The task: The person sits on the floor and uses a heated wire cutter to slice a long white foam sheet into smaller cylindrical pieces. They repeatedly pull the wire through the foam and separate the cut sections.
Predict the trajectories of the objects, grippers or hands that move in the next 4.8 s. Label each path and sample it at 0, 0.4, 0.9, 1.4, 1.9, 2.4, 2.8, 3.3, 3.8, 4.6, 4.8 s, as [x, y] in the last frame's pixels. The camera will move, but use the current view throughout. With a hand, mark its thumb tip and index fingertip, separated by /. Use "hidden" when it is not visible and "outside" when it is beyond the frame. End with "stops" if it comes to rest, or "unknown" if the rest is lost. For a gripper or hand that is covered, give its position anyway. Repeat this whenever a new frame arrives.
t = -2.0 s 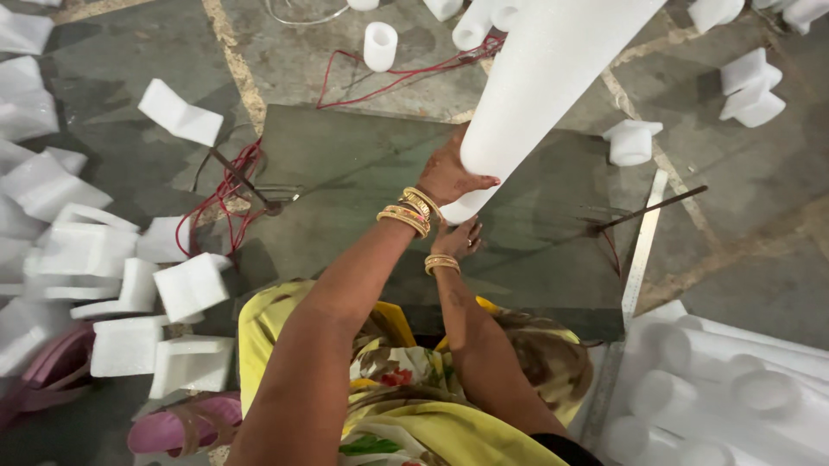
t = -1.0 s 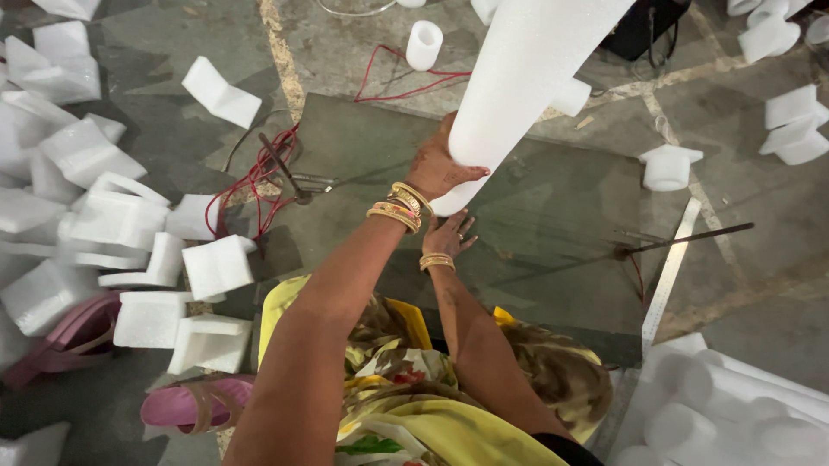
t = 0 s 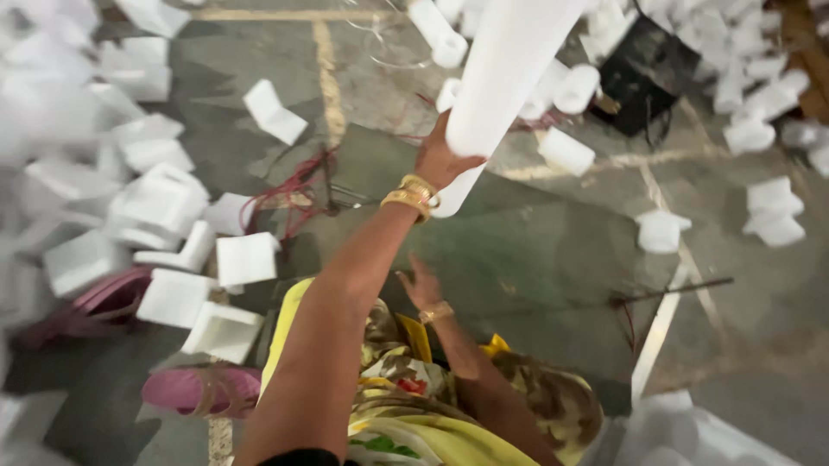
long white foam tube: [499, 84] [484, 76] [380, 100] [442, 137] [543, 158] [588, 160] [576, 148] [569, 137] [554, 130] [534, 127] [532, 126]
left hand: [487, 159]/[460, 103] [500, 120]/[455, 37] [393, 110]/[372, 69] [456, 230]/[417, 178] [507, 265]/[497, 198] [527, 250]/[522, 183] [525, 233]/[520, 167] [523, 223]/[515, 155] [518, 215]/[511, 150] [508, 204]/[495, 139] [508, 202]/[491, 137]
right hand: [403, 268]/[416, 245] [444, 223]/[504, 180] [469, 301]/[445, 240] [406, 272]/[452, 224] [454, 287]/[480, 266] [457, 268]/[479, 260] [453, 258]/[475, 252] [450, 254]/[474, 246] [445, 249]/[468, 241] [437, 243]/[461, 234] [437, 243]/[460, 234]

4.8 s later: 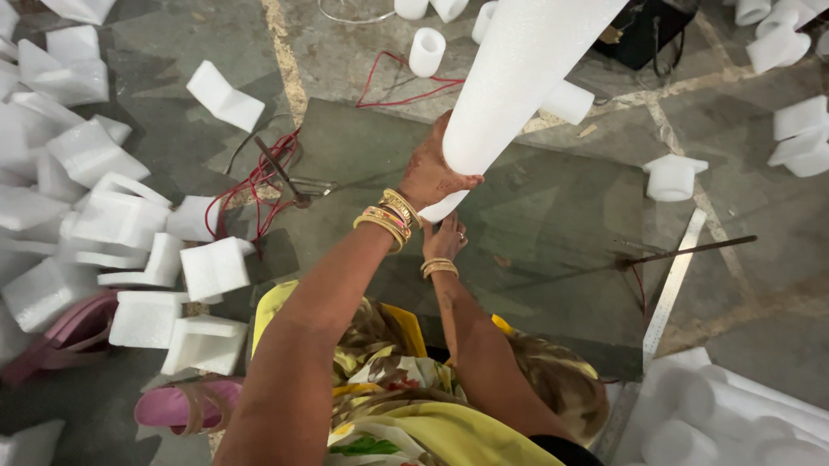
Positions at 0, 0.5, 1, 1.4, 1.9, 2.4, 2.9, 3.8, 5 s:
long white foam tube: [512, 84] [502, 82] [494, 77] [492, 77] [481, 75] [466, 73] [424, 56] [195, 96] [557, 165]
left hand: [482, 183]/[458, 107] [478, 176]/[453, 99] [473, 171]/[448, 96] [474, 174]/[446, 99] [467, 173]/[438, 100] [463, 161]/[431, 94] [456, 121]/[405, 60] [261, 147]/[278, 125] [494, 258]/[493, 198]
right hand: [422, 222]/[446, 209] [421, 218]/[450, 203] [421, 216]/[448, 202] [408, 229]/[437, 210] [405, 231]/[434, 210] [395, 261]/[408, 234] [445, 251]/[462, 221] [552, 128]/[557, 46] [442, 261]/[487, 250]

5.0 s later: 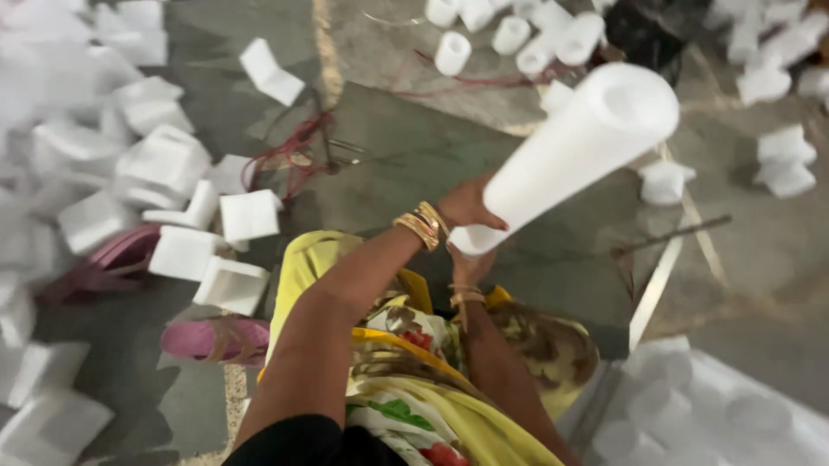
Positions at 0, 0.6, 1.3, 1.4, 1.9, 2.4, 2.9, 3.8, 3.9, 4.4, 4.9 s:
long white foam tube: [563, 155] [564, 142] [549, 123] [549, 122] [533, 104] [535, 102] [528, 95] [515, 92] [517, 87] [517, 88] [512, 81]
left hand: [503, 229]/[506, 177] [507, 212]/[513, 157] [507, 194]/[508, 144] [508, 194]/[509, 143] [498, 185]/[498, 137] [495, 181]/[492, 128] [495, 177]/[490, 122] [490, 170]/[480, 114] [488, 170]/[478, 114] [487, 168]/[479, 113] [482, 164]/[470, 109]
right hand: [448, 241]/[491, 234] [454, 228]/[491, 223] [450, 219]/[488, 215] [451, 219]/[488, 214] [445, 216]/[483, 208] [442, 215]/[481, 210] [444, 215]/[477, 207] [437, 213]/[470, 205] [429, 216]/[463, 208] [419, 222]/[455, 210] [417, 221]/[450, 207]

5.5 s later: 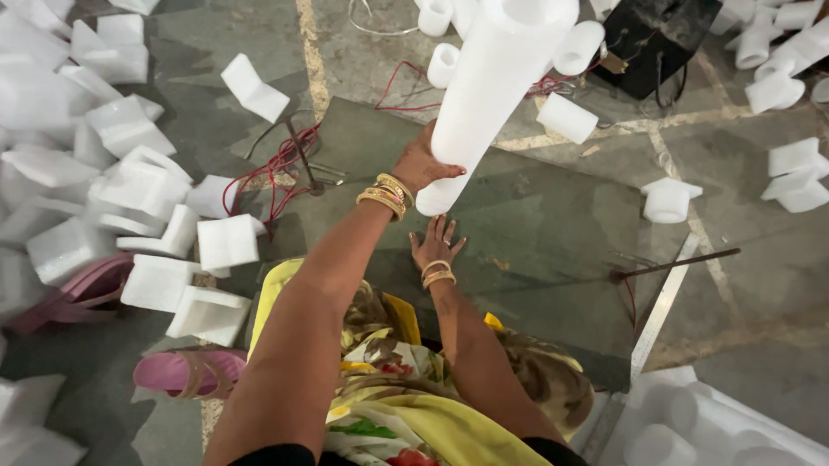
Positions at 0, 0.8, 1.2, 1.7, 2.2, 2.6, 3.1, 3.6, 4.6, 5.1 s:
long white foam tube: [483, 91] [301, 76] [226, 104] [424, 155] [508, 229] [510, 243] [516, 227] [508, 214] [491, 189] [477, 184]
left hand: [463, 172]/[447, 118] [366, 143]/[354, 109] [295, 156]/[312, 145] [427, 255]/[417, 200] [543, 247]/[551, 170] [547, 254]/[573, 193] [563, 207]/[585, 179] [545, 216]/[570, 166] [517, 201]/[547, 136] [500, 192]/[532, 129]
right hand: [411, 236]/[436, 215] [435, 235]/[488, 169] [446, 279]/[455, 205] [417, 277]/[441, 224] [454, 261]/[498, 256] [442, 263]/[485, 257] [450, 253]/[487, 246] [452, 249]/[485, 246] [444, 240]/[478, 233] [438, 242]/[475, 232]

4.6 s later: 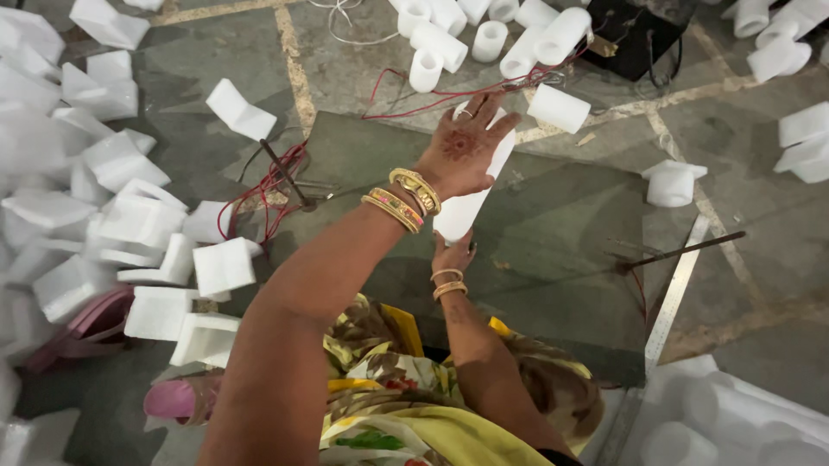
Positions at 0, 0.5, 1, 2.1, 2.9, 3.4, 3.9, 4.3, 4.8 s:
long white foam tube: [471, 175] [457, 172] [448, 163] [436, 161] [429, 159] [424, 158] [421, 152] [420, 132] [343, 173]
left hand: [491, 183]/[513, 115] [474, 175]/[498, 108] [464, 168]/[485, 96] [454, 159]/[469, 89] [446, 155]/[460, 87] [443, 155]/[453, 84] [445, 148]/[450, 83] [439, 119]/[430, 42] [271, 170]/[227, 108]
right hand: [435, 231]/[468, 222] [429, 234]/[464, 221] [422, 232]/[453, 216] [399, 246]/[432, 226] [399, 249]/[424, 226] [400, 246]/[424, 222] [401, 247]/[420, 221] [415, 280]/[430, 245] [442, 237]/[455, 176]

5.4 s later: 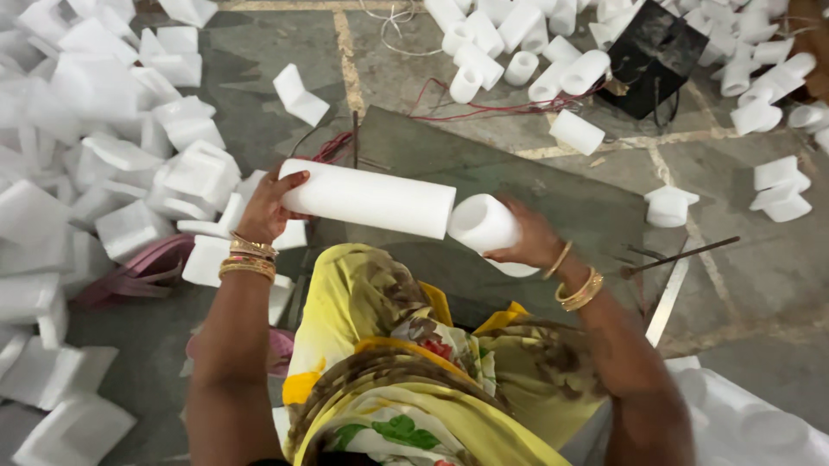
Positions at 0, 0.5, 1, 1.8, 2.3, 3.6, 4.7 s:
long white foam tube: [368, 198] [385, 216] [469, 243] [490, 217] [492, 204] [477, 193] [469, 168]
short white foam cylinder: [492, 233] hidden hidden [416, 49] stops
left hand: [302, 174]/[307, 163] [321, 191]/[330, 188] [474, 245]/[496, 208] [501, 234]/[526, 203] [505, 230]/[531, 190] [492, 194]/[515, 164] [473, 184]/[496, 150]
right hand: [488, 261]/[492, 198] [546, 116]/[580, 64] [450, 280]/[473, 236] [465, 243]/[487, 227] [464, 235]/[476, 220] [449, 231]/[476, 209] [441, 227]/[462, 216]

